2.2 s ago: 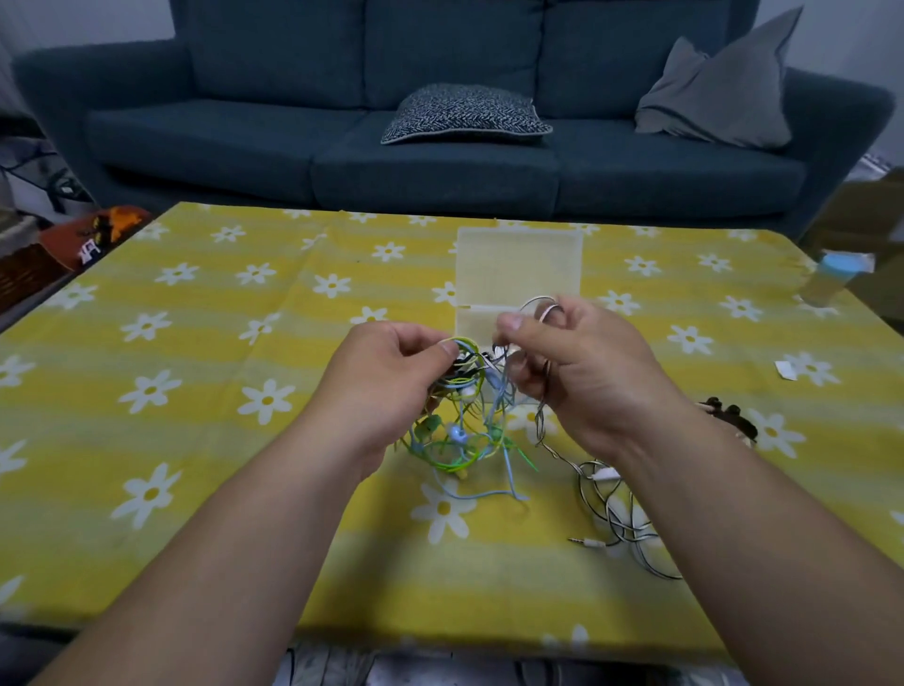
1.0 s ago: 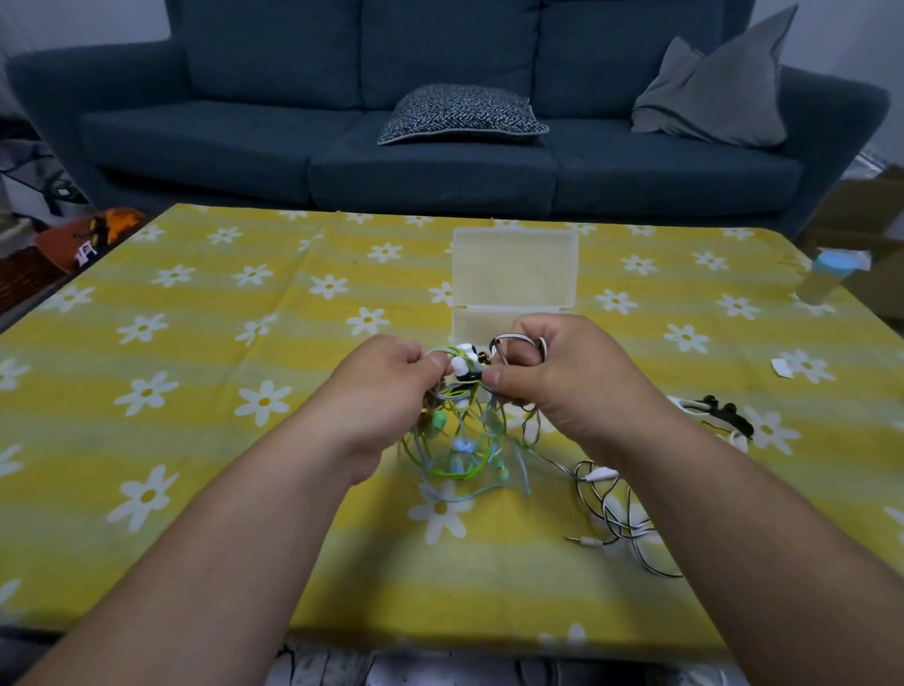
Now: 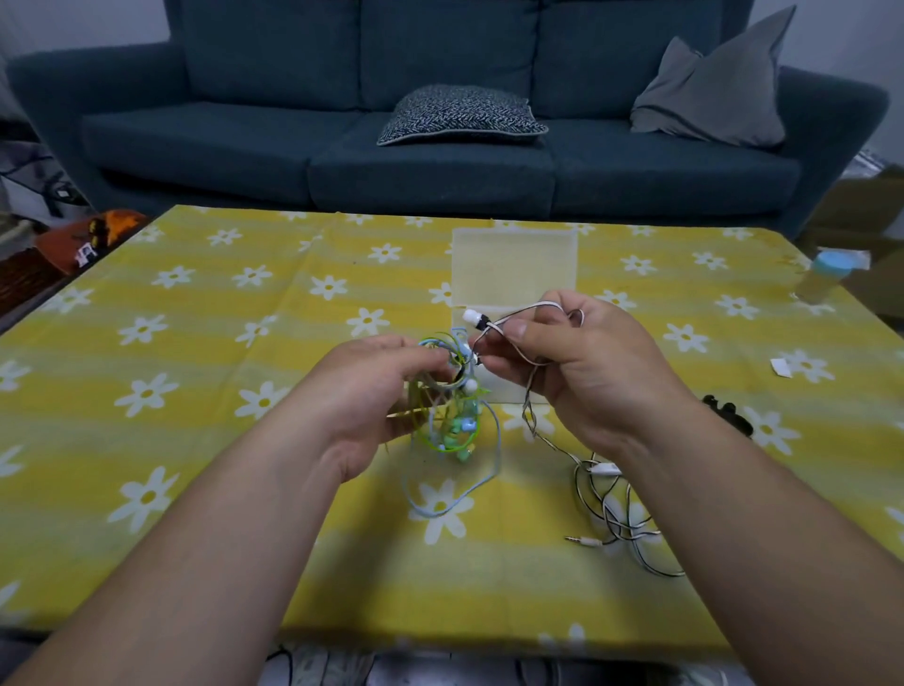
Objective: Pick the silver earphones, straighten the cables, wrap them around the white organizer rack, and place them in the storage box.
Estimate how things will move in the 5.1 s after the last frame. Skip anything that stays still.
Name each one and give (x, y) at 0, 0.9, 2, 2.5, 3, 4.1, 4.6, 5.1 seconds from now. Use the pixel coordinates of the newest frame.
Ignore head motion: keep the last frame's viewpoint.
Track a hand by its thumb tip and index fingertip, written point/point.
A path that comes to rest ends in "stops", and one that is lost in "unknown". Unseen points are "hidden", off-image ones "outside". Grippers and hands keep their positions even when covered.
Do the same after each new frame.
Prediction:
silver striped earphones: (551, 438) (550, 462) (579, 470) (640, 458) (696, 479) (661, 516) (661, 492) (654, 500)
tangled green and blue earphones: (449, 407) (447, 387) (410, 415) stops
white organizer rack: (733, 450) (733, 450) (733, 450) (733, 450) (733, 450) (658, 441) (576, 380) (563, 387)
left hand: (454, 360)/(446, 359) (452, 368)/(439, 342) (545, 381)/(524, 316) (495, 315)/(521, 340) (468, 349)/(486, 371) (647, 421)/(647, 380) (558, 368)/(561, 363) (575, 397)/(567, 351)
right hand: (501, 328)/(545, 326) (469, 368)/(513, 376) (516, 344)/(535, 382) (641, 411)/(667, 423) (825, 398)/(832, 416) (625, 450)/(645, 434) (621, 392)/(617, 403) (596, 399)/(603, 396)

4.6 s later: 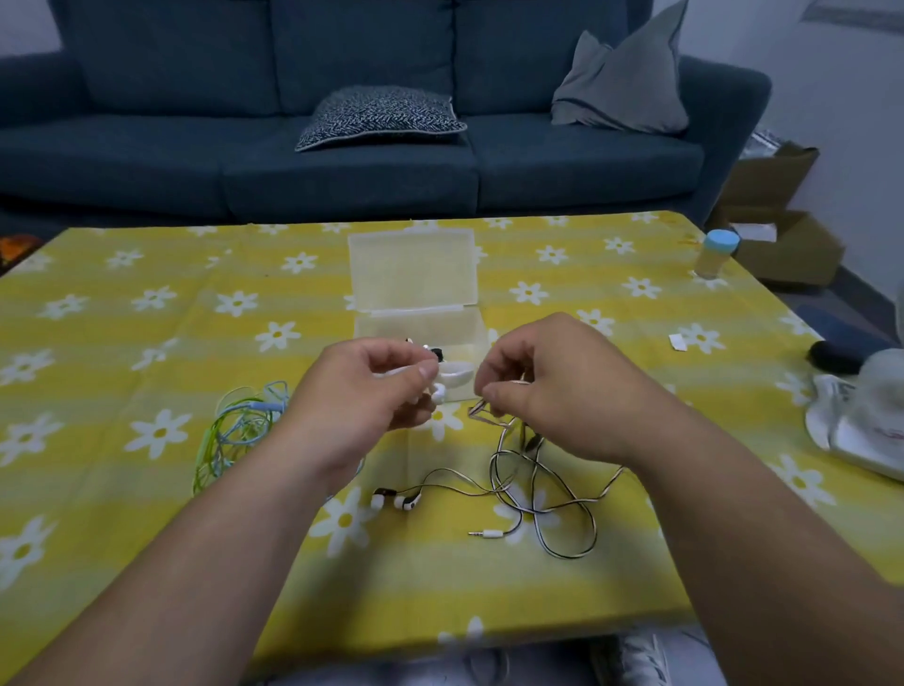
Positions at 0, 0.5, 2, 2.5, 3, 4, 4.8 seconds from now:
silver striped earphones: (525, 481) (519, 489) (535, 464) (526, 462) (531, 458) (506, 495) (511, 486)
white organizer rack: (446, 379) (429, 387) (464, 428) (427, 455) (391, 431) (366, 342) (392, 338)
left hand: (432, 368)/(437, 363) (444, 396)/(438, 351) (458, 434)/(466, 413) (416, 461)/(439, 434) (379, 444)/(401, 416) (365, 353)/(360, 324) (389, 356)/(383, 328)
right hand: (487, 387)/(482, 398) (462, 396)/(464, 393) (591, 252)/(584, 259) unknown

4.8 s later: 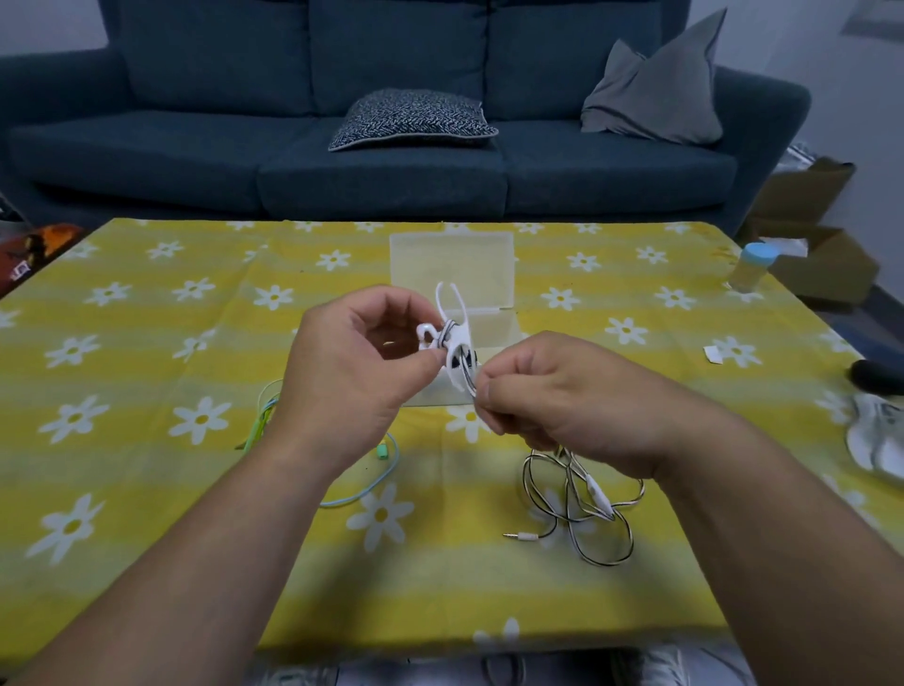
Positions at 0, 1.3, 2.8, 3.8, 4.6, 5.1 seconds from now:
white organizer rack: (451, 337) (433, 328) (494, 393) (455, 361) (493, 369) (422, 330)
left hand: (444, 354)/(441, 326) (437, 338)/(422, 311) (487, 411)/(495, 385) (437, 383)/(457, 366) (483, 381)/(488, 355) (413, 339)/(411, 311)
right hand: (482, 392)/(506, 434) (481, 384)/(498, 417) (510, 326)/(525, 343) (492, 350)/(491, 380) (495, 356)/(505, 394) (449, 382)/(438, 431)

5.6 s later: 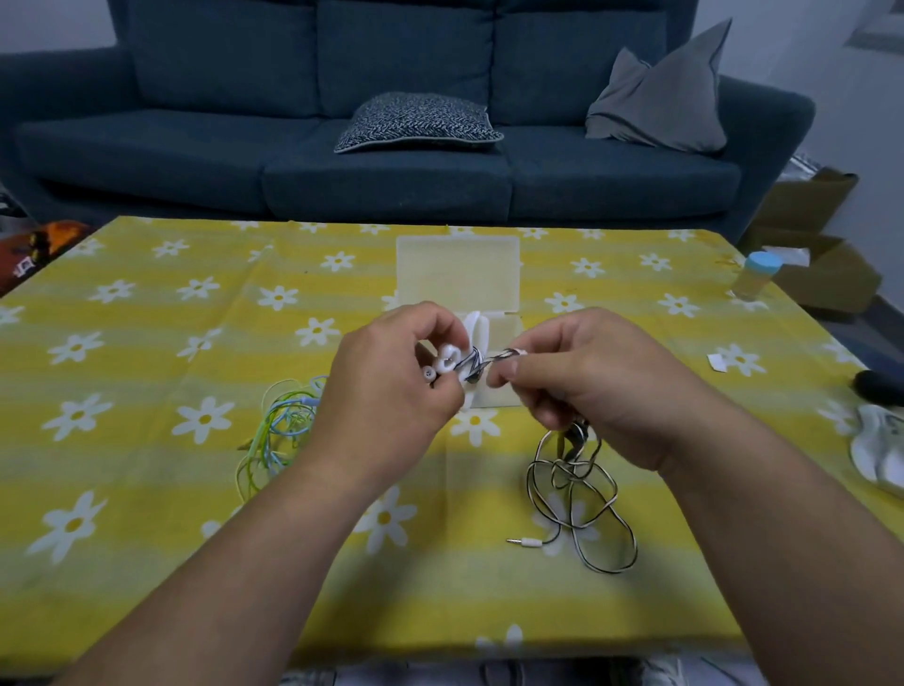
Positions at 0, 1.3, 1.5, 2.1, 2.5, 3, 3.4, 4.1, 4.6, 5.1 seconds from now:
silver striped earphones: (569, 484) (552, 502) (555, 502) (562, 477) (561, 476) (556, 479) stops
white organizer rack: (466, 358) (425, 327) (426, 332) (498, 400) (505, 385) (503, 404) (506, 401) (444, 337) (446, 338) (453, 345)
left hand: (450, 375)/(469, 355) (416, 336)/(415, 306) (422, 340)/(421, 313) (482, 409)/(503, 390) (491, 398)/(504, 372) (487, 415)/(502, 387) (498, 412)/(511, 382) (438, 353)/(441, 319) (442, 346)/(440, 320) (447, 358)/(452, 332)
right hand: (494, 374)/(495, 393) (460, 386)/(442, 419) (456, 402)/(453, 438) (508, 338)/(535, 365) (531, 298)/(549, 330) (524, 298)/(535, 327) (525, 297)/(541, 325) (482, 379)/(473, 415) (482, 394)/(477, 432) (479, 382)/(481, 428)

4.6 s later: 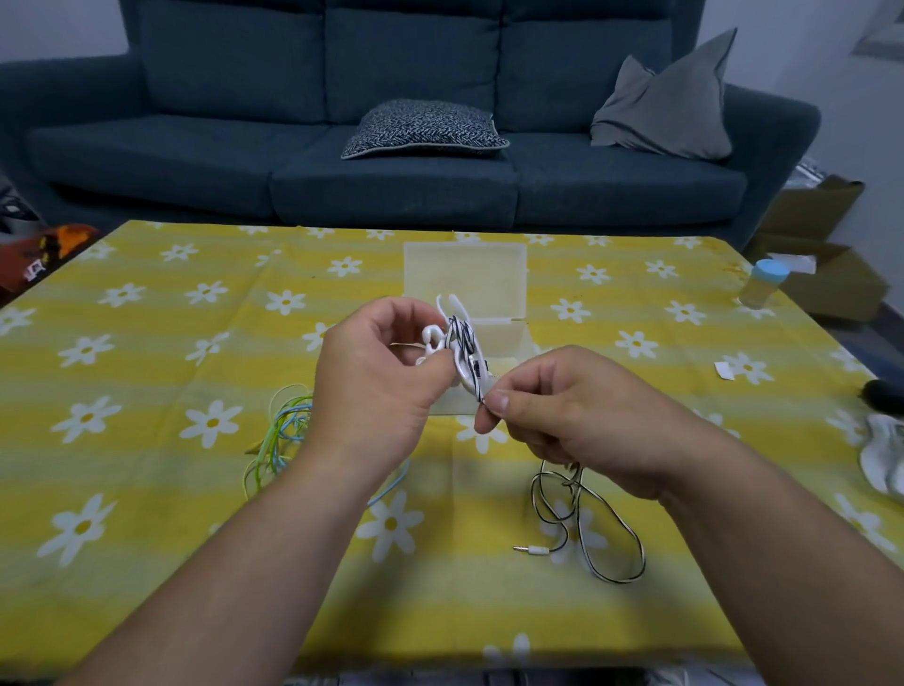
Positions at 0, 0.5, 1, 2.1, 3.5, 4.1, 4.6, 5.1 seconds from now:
silver striped earphones: (568, 495) (567, 491) (570, 495) (572, 485) (572, 475) (568, 473) (561, 492) (544, 503)
white organizer rack: (456, 345) (463, 352) (462, 356) (524, 391) (506, 403) (525, 395) (451, 345) (458, 355)
left hand: (452, 353)/(450, 327) (457, 365)/(462, 339) (454, 366)/(455, 340) (518, 408)/(521, 375) (487, 415)/(509, 397) (520, 410)/(525, 381) (444, 356)/(442, 328) (447, 366)/(457, 343)
right hand: (492, 402)/(487, 440) (489, 390)/(491, 436) (492, 421)/(500, 463) (525, 332)/(547, 375) (542, 321)/(537, 357) (530, 328)/(540, 369) (480, 398)/(473, 443) (481, 402)/(485, 443)

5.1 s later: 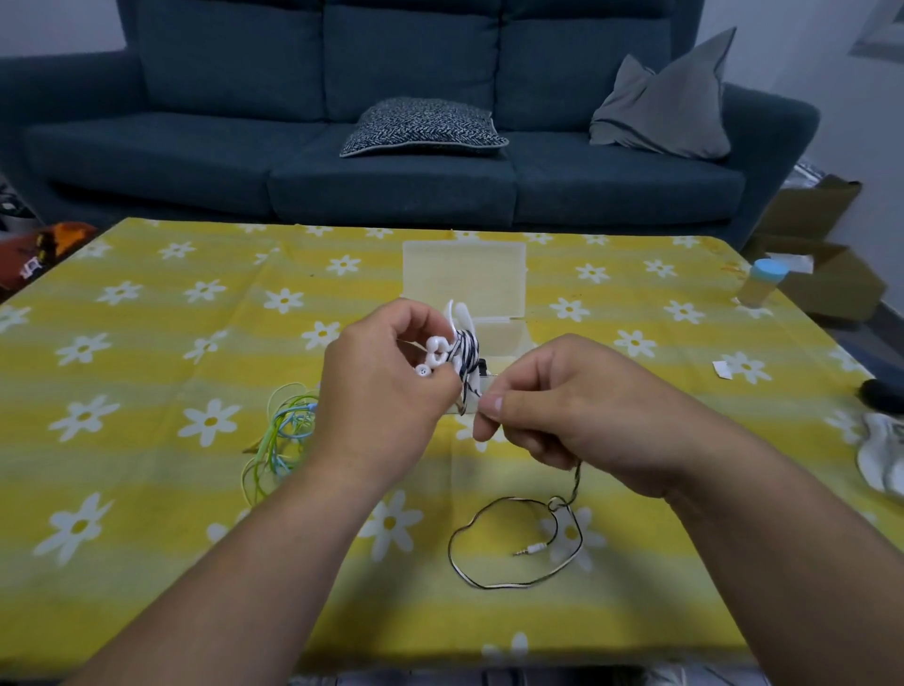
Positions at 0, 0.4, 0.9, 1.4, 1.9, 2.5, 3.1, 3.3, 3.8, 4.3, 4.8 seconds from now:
silver striped earphones: (544, 502) (551, 491) (530, 397) (457, 350) (482, 378) (527, 393) (465, 354) (463, 352) (461, 350) (482, 364) (509, 406)
white organizer rack: (458, 354) (496, 393) (523, 388) (450, 350) (474, 375) (521, 393) (458, 351) (456, 348) (454, 350) (473, 355) (500, 407)
left hand: (447, 365)/(457, 342) (483, 404)/(500, 381) (514, 408)/(517, 374) (441, 365)/(445, 334) (468, 385)/(474, 368) (515, 412)/(520, 377) (447, 362)/(451, 333) (444, 362)/(448, 331) (445, 360)/(446, 335) (460, 369)/(468, 348) (482, 417)/(496, 401)
right hand: (481, 401)/(485, 442) (522, 342)/(522, 381) (523, 333)/(541, 377) (481, 395)/(478, 441) (512, 346)/(505, 384) (536, 336)/(545, 368) (483, 405)/(473, 441) (489, 399)/(479, 437) (481, 417)/(482, 461) (521, 357)/(522, 393) (515, 337)/(512, 380)

